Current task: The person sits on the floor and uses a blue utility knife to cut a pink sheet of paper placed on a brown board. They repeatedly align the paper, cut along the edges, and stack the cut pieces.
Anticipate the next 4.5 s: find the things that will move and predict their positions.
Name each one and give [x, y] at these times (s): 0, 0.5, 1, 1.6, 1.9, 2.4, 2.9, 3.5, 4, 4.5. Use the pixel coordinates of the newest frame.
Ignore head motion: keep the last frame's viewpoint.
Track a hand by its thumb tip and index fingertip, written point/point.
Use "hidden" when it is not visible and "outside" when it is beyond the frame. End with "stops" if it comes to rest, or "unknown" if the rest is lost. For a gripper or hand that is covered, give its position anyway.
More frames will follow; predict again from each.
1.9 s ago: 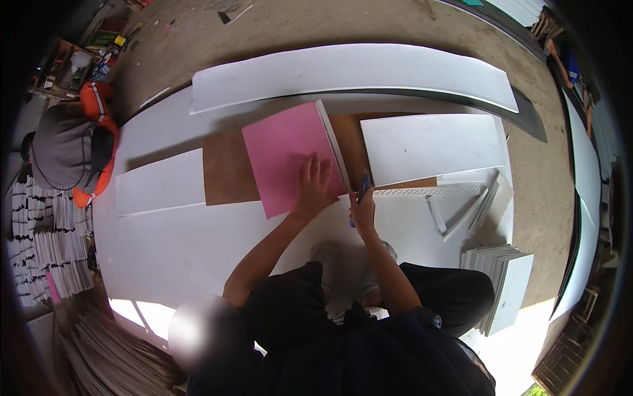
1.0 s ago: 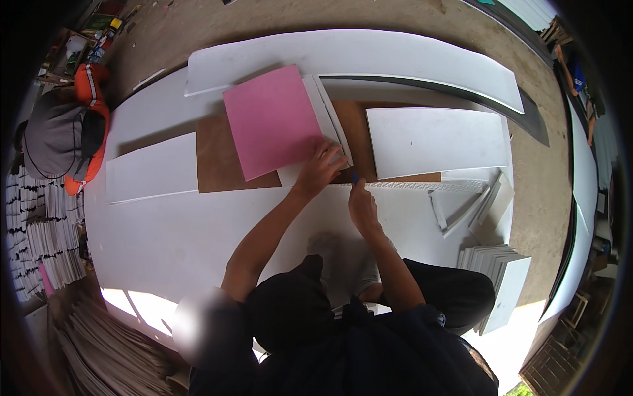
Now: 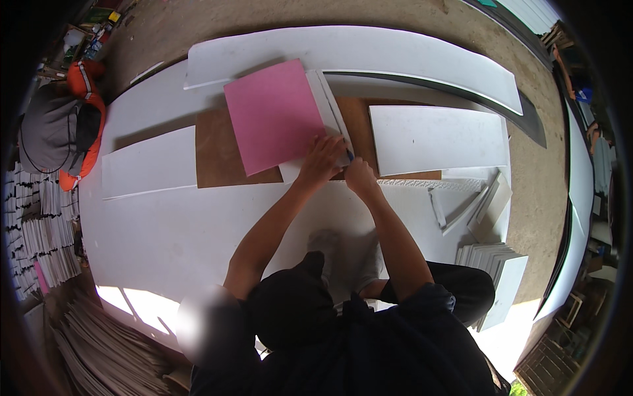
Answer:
pink template sheet: [275, 118] [277, 116] [266, 117] [271, 116] [270, 115] [271, 113] [281, 112] [281, 115] [285, 121] [290, 118]
blue utility knife: [351, 158] [358, 182] [370, 164] [357, 159] [375, 157] [375, 159] [382, 137] [350, 112] [364, 136] [363, 142]
small white foam panel: [311, 134] [313, 134] [305, 132] [306, 135] [298, 135] [295, 137] [301, 146] [295, 152] [278, 161] [276, 151]
narrow white foam strip: [336, 115] [338, 116] [329, 111] [332, 112] [347, 112] [346, 121] [335, 143] [344, 153] [363, 178] [372, 188]
left hand: [338, 167]/[347, 144] [341, 169]/[347, 145] [335, 164]/[340, 142] [340, 170]/[341, 150] [336, 174]/[338, 158] [324, 181]/[329, 162] [327, 133]/[323, 116] [340, 123]/[340, 103] [342, 133]/[344, 125] [342, 145]/[348, 132]
right hand: [350, 168]/[354, 167] [355, 187]/[356, 187] [360, 161]/[367, 165] [347, 158]/[347, 161] [370, 150]/[369, 151] [370, 160]/[376, 160] [374, 134]/[379, 135] [342, 117]/[352, 114] [352, 139]/[354, 140] [357, 152]/[361, 147]

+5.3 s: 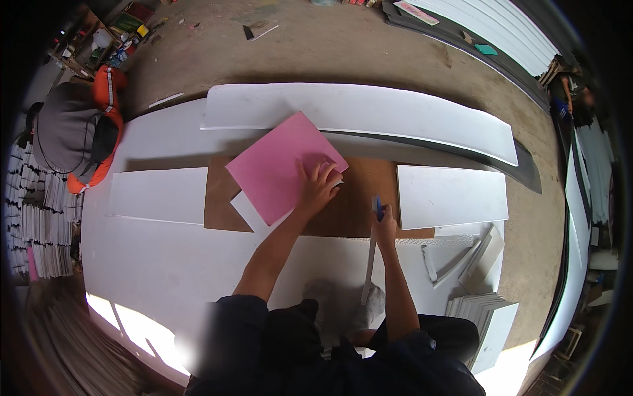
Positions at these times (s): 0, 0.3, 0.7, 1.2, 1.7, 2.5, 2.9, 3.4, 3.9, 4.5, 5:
pink template sheet: [287, 167] [285, 169] [289, 166] [291, 173] [290, 200] [290, 200] [290, 201] [287, 206] stops
blue utility knife: [379, 211] [374, 189] [352, 204] [341, 198] [346, 189] [333, 171] [339, 180] [358, 203] [341, 193] [339, 199] [364, 191]
small white foam panel: [280, 196] [278, 198] [296, 200] [310, 203] [317, 217] [321, 225] [323, 224] [309, 232] stops
narrow white foam strip: [371, 259] [359, 224] stops
left hand: [335, 189]/[340, 177] [326, 192]/[326, 175] [269, 183]/[248, 165] [285, 215]/[255, 200] [290, 206]/[287, 194] [330, 182]/[323, 159] [330, 186]/[324, 161] [337, 208]/[332, 177] [328, 195]/[329, 179] [338, 196]/[336, 180] [319, 203]/[305, 177]
right hand: [373, 211]/[380, 209] [369, 191]/[374, 193] [346, 204]/[347, 204] [337, 200]/[336, 197] [344, 193]/[350, 195] [331, 177]/[340, 177] [335, 184]/[341, 188] [354, 202]/[354, 201] [339, 200]/[344, 197] [339, 205]/[344, 203] [367, 204]/[376, 194]

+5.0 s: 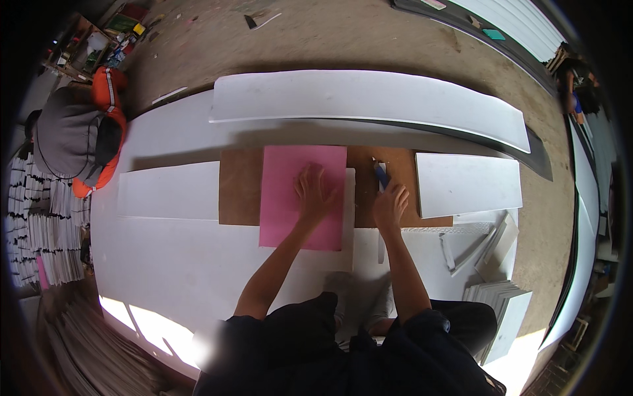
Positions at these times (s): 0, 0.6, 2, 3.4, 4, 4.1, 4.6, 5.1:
pink template sheet: [303, 197] [298, 184] [268, 171] stops
blue utility knife: [383, 179] [398, 195] [398, 195] [398, 195] [390, 189] [398, 188] [465, 219] [473, 228]
small white foam panel: [326, 224] [343, 208] [566, 308] [515, 322] stops
narrow white foam strip: [382, 213] [382, 213] [382, 213] [382, 213] [382, 213] [384, 214] [439, 223] [478, 258]
left hand: [336, 192]/[321, 167] [338, 211]/[332, 189] [570, 271]/[578, 268] [315, 188]/[315, 172] [376, 206]/[374, 196] [381, 205]/[379, 196] [435, 213]/[439, 205] [403, 207]/[393, 188]
right hand: [384, 192]/[393, 182] [360, 216]/[368, 208] [553, 342]/[559, 328] [453, 224]/[448, 220] [387, 201]/[397, 190] [387, 200]/[398, 192] [445, 215]/[446, 217] [457, 218]/[453, 222]

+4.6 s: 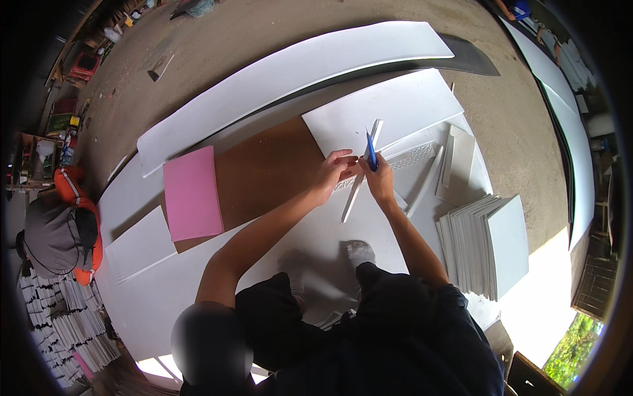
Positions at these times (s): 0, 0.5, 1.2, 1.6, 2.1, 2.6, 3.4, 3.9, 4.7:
pink template sheet: [192, 194] [192, 194] [192, 194] [192, 194] [199, 193] [182, 191] [285, 169] stops
blue utility knife: [371, 154] [401, 159] [422, 147] [374, 156] [271, 169] [229, 193] [313, 139] [321, 139] [328, 137]
narrow white foam strip: [362, 171] [432, 192] stops
long white foam panel: [383, 113] [383, 113] [333, 114] [306, 156] [289, 158] [289, 158] [289, 158] [289, 158] [297, 155]
left hand: [345, 164]/[349, 154] [323, 172]/[308, 159] [264, 153]/[252, 139] [249, 201]/[237, 191] [189, 225]/[173, 230] [166, 227]/[175, 228] [233, 199]/[227, 189] [253, 194]/[232, 183] [250, 203]/[238, 194]
right hand: [361, 161]/[367, 162] [388, 157]/[388, 163] [427, 127]/[425, 132] [371, 150]/[374, 149] [287, 168]/[297, 169] [238, 184]/[243, 189] [326, 148]/[334, 147] [328, 151]/[336, 140] [332, 150]/[339, 145]

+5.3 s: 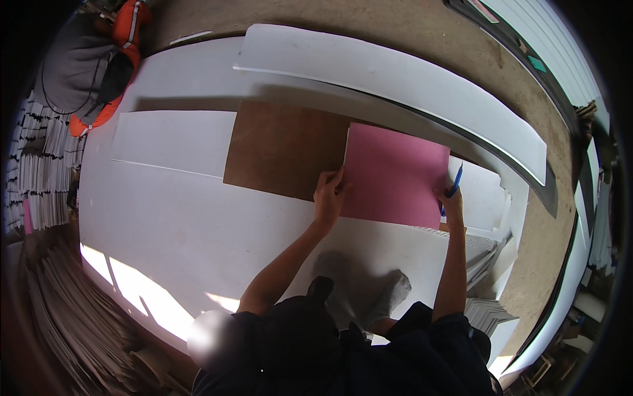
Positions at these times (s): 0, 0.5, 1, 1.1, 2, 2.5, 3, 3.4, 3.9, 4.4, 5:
pink template sheet: [396, 176] [394, 175] [397, 177] [397, 176] [360, 177] stops
blue utility knife: [455, 185] [454, 185] [455, 185] [454, 185] [423, 178] [425, 171] [418, 165] [418, 161] [408, 223] [422, 161] [409, 202]
long white foam panel: [430, 183] [429, 183] [430, 183] [431, 183] [405, 182] [416, 186] stops
left hand: [350, 186]/[344, 168] [328, 169]/[325, 156] [355, 171]/[343, 147] [357, 171]/[344, 146] [320, 163]/[301, 143] [397, 213]/[412, 161] [395, 219]/[411, 166] stops
right hand: [436, 190]/[444, 189] [435, 188]/[443, 186] [436, 190]/[441, 187] [435, 190]/[441, 187] [409, 184]/[422, 186] [426, 178]/[428, 177] [416, 171]/[419, 170] [415, 167]/[419, 167] [407, 228]/[410, 226] [420, 166]/[423, 169] [408, 211]/[411, 209]

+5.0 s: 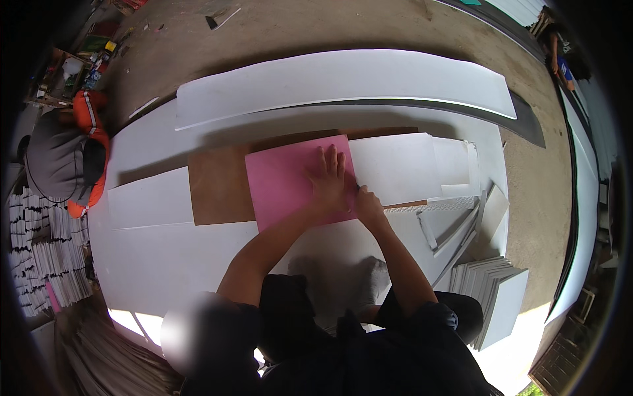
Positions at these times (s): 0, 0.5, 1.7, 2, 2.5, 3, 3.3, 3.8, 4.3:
blue utility knife: [360, 190] [369, 192] [362, 183] [365, 206] [366, 177] [351, 146] [356, 169] [364, 210] [375, 207]
right hand: [360, 199]/[365, 196] [371, 194]/[374, 195] [361, 190]/[364, 188] [366, 214]/[369, 212] [367, 187]/[371, 187] [346, 158]/[354, 153] [353, 176]/[358, 173] [365, 222]/[365, 219] [374, 214]/[378, 215]

